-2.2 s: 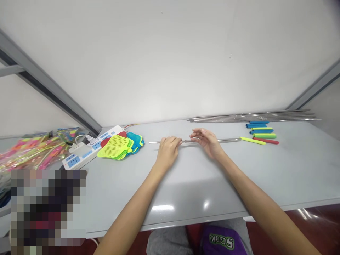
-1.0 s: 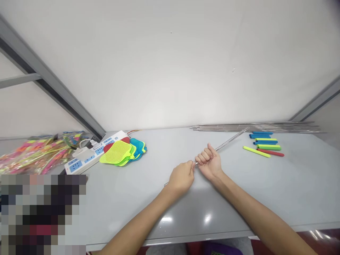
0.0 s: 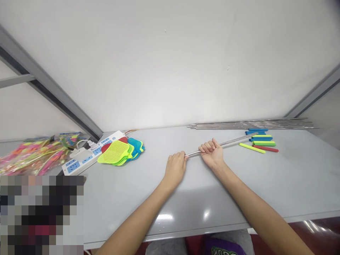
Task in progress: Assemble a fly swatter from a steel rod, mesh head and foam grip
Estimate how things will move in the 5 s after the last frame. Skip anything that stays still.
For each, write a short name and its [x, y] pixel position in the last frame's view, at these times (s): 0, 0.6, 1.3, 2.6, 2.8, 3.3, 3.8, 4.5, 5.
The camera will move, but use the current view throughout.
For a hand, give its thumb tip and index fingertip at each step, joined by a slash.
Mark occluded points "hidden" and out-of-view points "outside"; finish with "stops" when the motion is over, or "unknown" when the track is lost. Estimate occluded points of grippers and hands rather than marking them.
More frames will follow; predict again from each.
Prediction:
telescopic steel rod: [215, 147] [211, 148] [211, 147] [214, 144] [213, 144] [217, 142] [217, 140] stops
left hand: [188, 157]/[186, 160] [189, 159]/[187, 163] [190, 161]/[188, 171] [192, 160]/[190, 173] [191, 159]/[190, 172] [190, 157]/[190, 168] [190, 157]/[189, 165] [189, 154]/[188, 157] [189, 154]/[189, 157]
right hand: [212, 139]/[215, 150] [212, 139]/[214, 150] [210, 139]/[213, 152] [210, 138]/[213, 151] [210, 138]/[214, 151] [211, 137]/[214, 149] [211, 136]/[214, 148] [219, 134]/[221, 144] [218, 134]/[219, 145]

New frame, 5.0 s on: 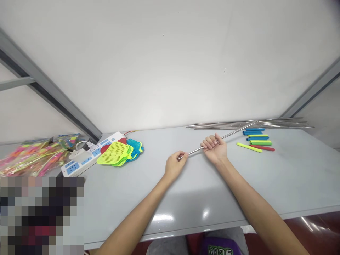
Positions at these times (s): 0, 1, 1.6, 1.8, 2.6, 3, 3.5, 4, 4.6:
left hand: [187, 154]/[188, 157] [191, 161]/[189, 170] [190, 158]/[184, 169] [189, 158]/[184, 169] [190, 157]/[191, 161] [189, 156]/[191, 161] [191, 158]/[191, 159] [194, 162]/[193, 165] [194, 163]/[192, 168]
right hand: [215, 134]/[217, 144] [214, 135]/[218, 145] [212, 138]/[216, 149] [208, 140]/[213, 151] [215, 134]/[217, 145] [216, 134]/[218, 143] [214, 135]/[216, 143] [212, 136]/[214, 144] [210, 138]/[214, 148]

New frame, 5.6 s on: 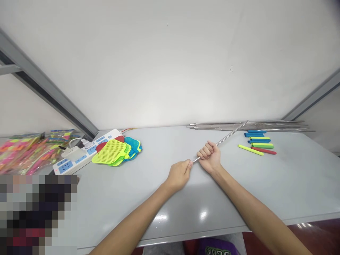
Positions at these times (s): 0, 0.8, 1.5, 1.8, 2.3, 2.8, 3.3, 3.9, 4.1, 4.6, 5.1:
left hand: [192, 164]/[190, 172] [192, 161]/[192, 170] [194, 162]/[193, 166] [193, 162]/[193, 162] [193, 163]/[192, 166] [191, 165]/[192, 171] [191, 164]/[192, 172] [193, 163]/[193, 170] [194, 163]/[194, 169] [195, 163]/[195, 162] [195, 163]/[194, 166]
right hand: [208, 142]/[213, 153] [210, 140]/[213, 151] [212, 138]/[213, 147] [212, 138]/[212, 145] [210, 139]/[213, 150] [209, 142]/[212, 154] [206, 143]/[209, 155] [207, 141]/[210, 152] [208, 140]/[210, 151] [212, 138]/[214, 147] [210, 139]/[212, 149]

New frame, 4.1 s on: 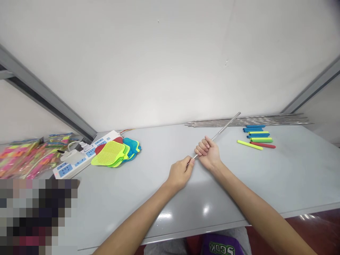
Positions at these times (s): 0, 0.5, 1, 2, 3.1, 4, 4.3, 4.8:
telescopic steel rod: [213, 139] [217, 138] [215, 139] [219, 140] [212, 141] [213, 141] [213, 142] [213, 146]
left hand: [193, 161]/[193, 167] [194, 160]/[194, 159] [193, 160]/[193, 163] [190, 162]/[189, 173] [193, 161]/[192, 166] [193, 161]/[192, 166] [192, 161]/[191, 170] [191, 161]/[189, 172]

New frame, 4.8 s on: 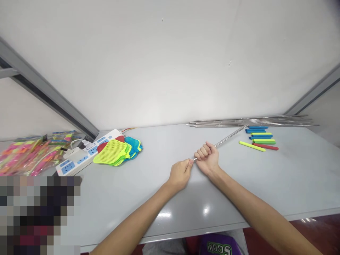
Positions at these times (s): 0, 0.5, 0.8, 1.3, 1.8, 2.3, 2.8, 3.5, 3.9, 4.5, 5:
telescopic steel rod: [215, 147] [217, 145] [215, 143] [215, 140] [211, 142] [211, 141] [211, 138] [209, 139] [211, 139] [212, 137] [211, 134]
left hand: [192, 161]/[190, 172] [192, 161]/[189, 172] [192, 160]/[191, 172] [193, 160]/[194, 164] [191, 160]/[190, 165] [193, 159]/[191, 169] [193, 158]/[191, 167] [193, 157]/[195, 166] [193, 157]/[193, 167] [190, 156]/[191, 165] [186, 151]/[199, 164]
right hand: [206, 143]/[210, 155] [204, 145]/[208, 157] [203, 143]/[208, 154] [206, 139]/[208, 150] [203, 140]/[205, 150] [203, 141]/[206, 152] [201, 142]/[204, 154] [201, 141]/[205, 152] [204, 138]/[206, 151] [201, 140]/[203, 153] [210, 136]/[200, 142]

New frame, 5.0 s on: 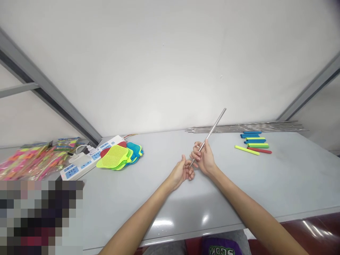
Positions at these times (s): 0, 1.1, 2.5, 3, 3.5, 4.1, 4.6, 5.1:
telescopic steel rod: [207, 138] [188, 148] [177, 172] [179, 172] [178, 171] [168, 167] stops
left hand: [185, 155]/[197, 167] [182, 153]/[191, 157] [146, 145]/[145, 153] [151, 147]/[150, 156] [151, 146]/[150, 154] [139, 143]/[138, 150] [136, 143]/[137, 152] [138, 143]/[138, 154]
right hand: [207, 140]/[198, 146] [191, 149]/[185, 143] [177, 169]/[182, 176] [178, 169]/[183, 175] [178, 167]/[180, 175] [176, 171]/[170, 176] [177, 171]/[177, 177] [178, 171]/[179, 177]

